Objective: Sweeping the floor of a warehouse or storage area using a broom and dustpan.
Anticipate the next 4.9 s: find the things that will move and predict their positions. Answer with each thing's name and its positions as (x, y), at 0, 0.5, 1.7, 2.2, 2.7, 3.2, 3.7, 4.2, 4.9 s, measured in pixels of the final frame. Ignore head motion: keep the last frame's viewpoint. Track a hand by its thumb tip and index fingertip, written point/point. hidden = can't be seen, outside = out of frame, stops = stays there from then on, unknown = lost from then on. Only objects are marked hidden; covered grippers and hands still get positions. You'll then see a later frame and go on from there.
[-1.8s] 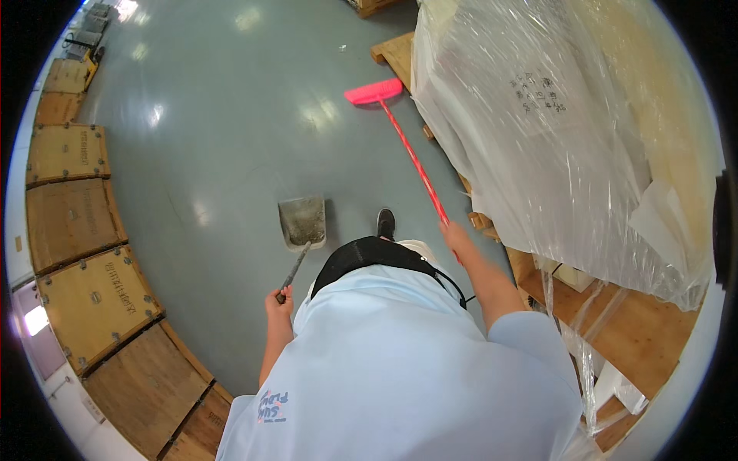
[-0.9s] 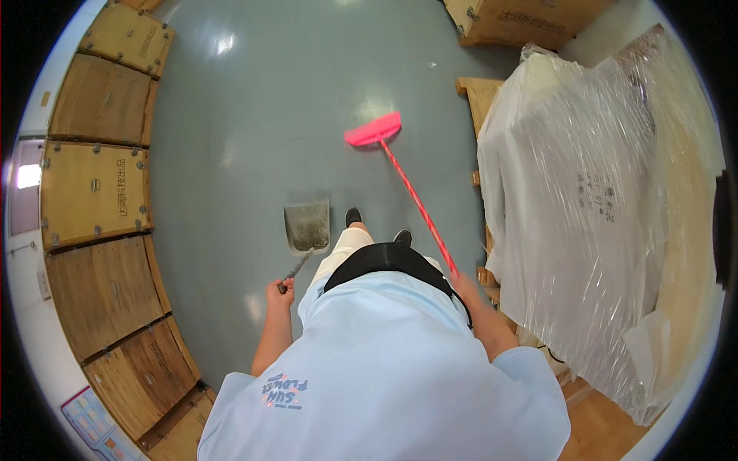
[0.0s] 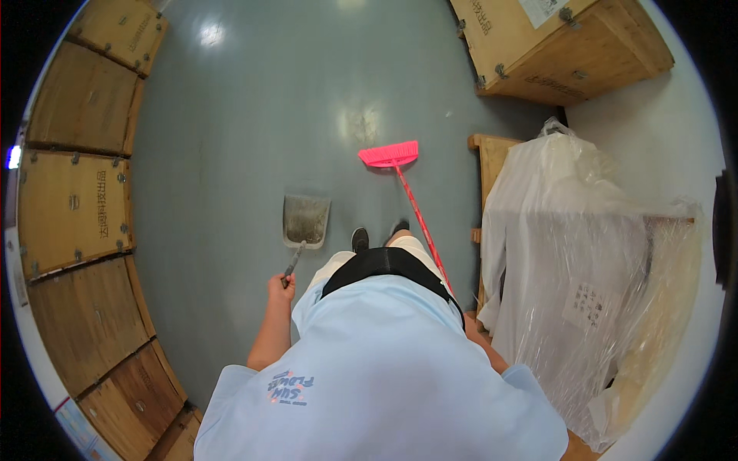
pink broom with red handle: (390, 156) (388, 79) (366, 53) (186, 74) (212, 109) (350, 68) (312, 39) (263, 36) (372, 57)
gray long-handled dustpan: (306, 225) (333, 160) (303, 170) (296, 165) (316, 195) (292, 161) (291, 139) (295, 115) (318, 104)
left hand: (282, 273)/(284, 275) (293, 208)/(295, 209) (307, 213)/(308, 214) (330, 235)/(334, 234) (353, 248)/(355, 247) (303, 205)/(304, 207) (282, 200)/(283, 201) (276, 176)/(280, 177) (280, 141)/(282, 144)
right hand: (460, 313)/(462, 318) (477, 220)/(482, 228) (532, 100)/(542, 106) (263, 73)/(276, 74) (324, 70)/(334, 69) (525, 69)/(532, 67) (483, 98)/(493, 105) (391, 82)/(400, 86) (487, 195)/(494, 200)

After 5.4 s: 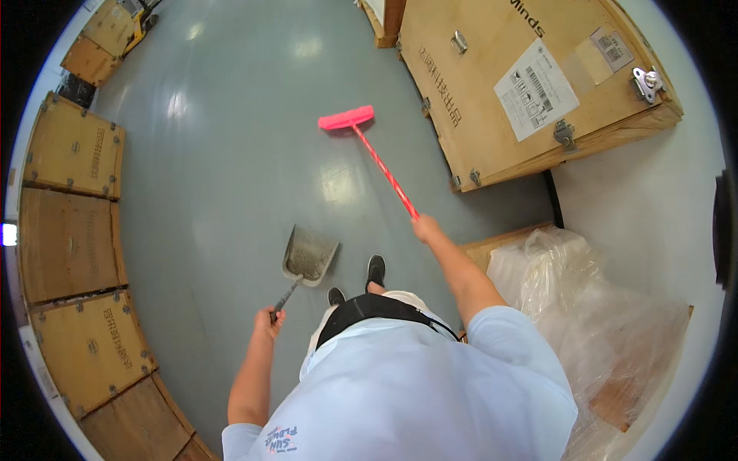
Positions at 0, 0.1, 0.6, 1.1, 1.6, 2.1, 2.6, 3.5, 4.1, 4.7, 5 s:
pink broom with red handle: (348, 119) (354, 120) (386, 183) (398, 94) (418, 179) (471, 204) (481, 224) (396, 236) (405, 196) (335, 246) (368, 188)
gray long-handled dustpan: (308, 259) (307, 258) (305, 235) (327, 209) (331, 211) (335, 226) (354, 241) (336, 255) (331, 255) (324, 259) (324, 258)
left hand: (273, 308)/(275, 310) (274, 307)/(276, 308) (285, 277)/(288, 278) (290, 258)/(293, 258) (290, 247)/(291, 249) (293, 248)/(295, 250) (301, 269)/(302, 271) (315, 264)/(316, 263) (308, 268)/(310, 266) (306, 264)/(309, 262) (298, 276)/(300, 275)
right hand: (417, 222)/(423, 227) (414, 216)/(420, 221) (486, 323)/(493, 332) (453, 190)/(459, 202) (451, 337)/(453, 351) (481, 355)/(480, 367) (466, 337)/(472, 331) (401, 364)/(407, 358) (429, 316)/(433, 308) (408, 387)/(415, 372) (416, 315)/(420, 304)

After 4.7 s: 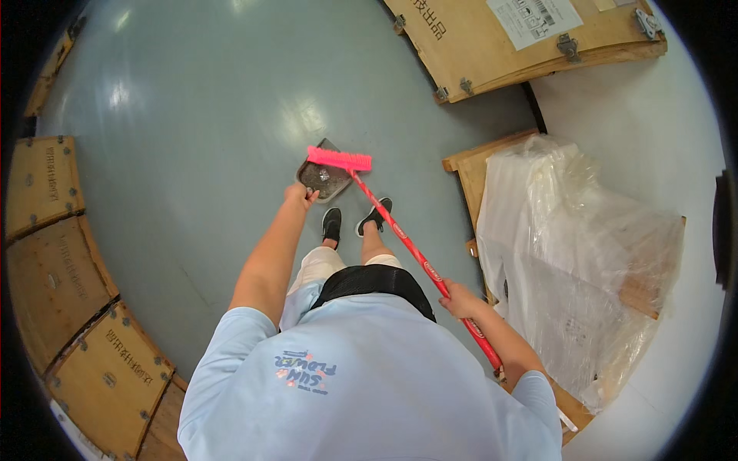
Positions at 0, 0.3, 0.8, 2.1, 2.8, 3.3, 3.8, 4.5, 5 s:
pink broom with red handle: (341, 160) (370, 94) (322, 175) (326, 244) (295, 188) (293, 286) (278, 268) (335, 269) (281, 315)
gray long-handled dustpan: (323, 179) (325, 177) (311, 190) (316, 256) (312, 288) (312, 289) (314, 311) (320, 313) (321, 312)
left hand: (304, 187)/(307, 185) (299, 203)/(300, 201) (295, 205)/(297, 204) (310, 273)/(310, 269) (315, 314)/(316, 312) (317, 320)/(317, 319) (326, 336)/(326, 336) (324, 343)/(325, 342) (320, 339)/(320, 340)
right hand: (445, 300)/(446, 283) (437, 223)/(438, 212) (441, 296)/(441, 282) (442, 328)/(442, 317) (392, 255)/(392, 247) (446, 325)/(440, 312) (409, 299)/(404, 289) (449, 327)/(446, 316) (447, 350)/(440, 334)

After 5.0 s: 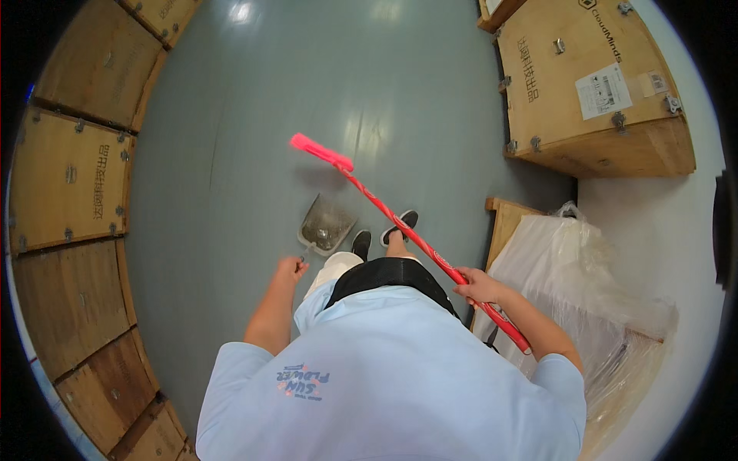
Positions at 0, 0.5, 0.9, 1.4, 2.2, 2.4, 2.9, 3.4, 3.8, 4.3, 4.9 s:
pink broom with red handle: (323, 153) (394, 153) (387, 110) (354, 34) (266, 46) (203, 102) (221, 100) (364, 3) (272, 10) (206, 54) outside
gray long-handled dustpan: (325, 228) (326, 222) (330, 208) (310, 156) (286, 145) (287, 153) (305, 171) (303, 163) (286, 122) (260, 104) (250, 71)
left hand: (302, 258)/(302, 259) (298, 258)/(299, 258) (294, 250)/(295, 252) (288, 224)/(289, 225) (282, 203)/(283, 204) (299, 212)/(301, 213) (330, 226)/(332, 227) (312, 213)/(313, 213) (286, 171)/(287, 171) (258, 145)/(259, 145) (239, 106)/(239, 104)
right hand: (460, 292)/(455, 277) (477, 306)/(482, 292) (486, 236)/(486, 229) (416, 113)/(418, 116) (392, 67)/(391, 65) (319, 74)/(321, 73) (344, 63)/(344, 63) (470, 34)/(469, 32) (391, 28)/(390, 28) (307, 17)/(307, 19) outside

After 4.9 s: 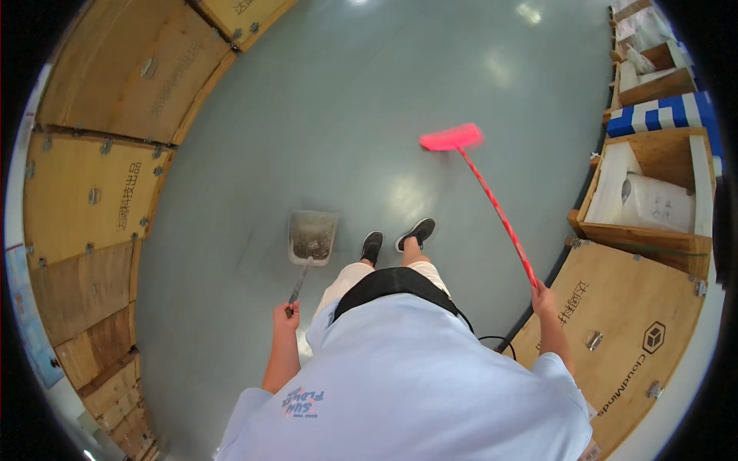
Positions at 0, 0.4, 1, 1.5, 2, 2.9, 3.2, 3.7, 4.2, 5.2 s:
pink broom with red handle: (453, 138) (353, 97) (502, 118) (492, 228) (481, 252) (507, 249) (515, 233) (579, 149) (573, 220) (584, 219)
gray long-handled dustpan: (311, 241) (338, 231) (359, 221) (373, 212) (376, 233) (421, 216) (447, 214) (477, 195) (479, 191) (524, 225)
left hand: (288, 304)/(288, 305) (299, 302)/(303, 303) (305, 270)/(306, 272) (316, 238)/(317, 240) (308, 249)/(309, 251) (359, 217)/(362, 221) (390, 207)/(393, 211) (416, 201)/(418, 205) (437, 188)/(440, 192) (486, 228)/(485, 232)
right hand: (536, 288)/(538, 280) (460, 180)/(461, 176) (519, 245)/(521, 243) (429, 389)/(432, 385) (399, 382)/(404, 379) (433, 410)/(432, 412) (435, 394)/(432, 396) (546, 256)/(540, 261) (513, 380)/(506, 387) (554, 348)/(550, 352)

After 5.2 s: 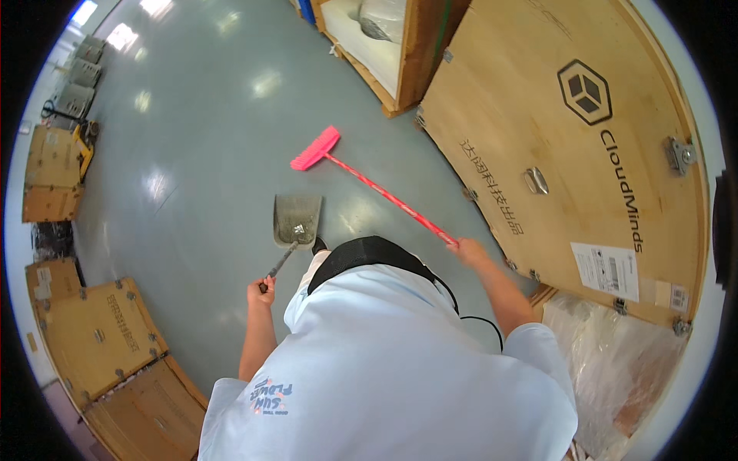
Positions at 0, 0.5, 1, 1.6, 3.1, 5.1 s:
pink broom with red handle: (317, 150) (391, 132) (309, 147) (352, 131) (240, 123) (258, 25)
gray long-handled dustpan: (296, 224) (285, 261) (285, 256) (287, 251) (238, 223) (229, 116)
left hand: (262, 278)/(268, 278) (261, 303)/(266, 303) (259, 306)/(265, 304) (262, 301)/(266, 299) (243, 283)/(244, 282) (208, 179)/(212, 176)
right hand: (455, 249)/(465, 250) (498, 258)/(505, 261) (441, 254)/(450, 255) (460, 248)/(466, 249) (392, 176)/(404, 178) (355, 74)/(363, 78)

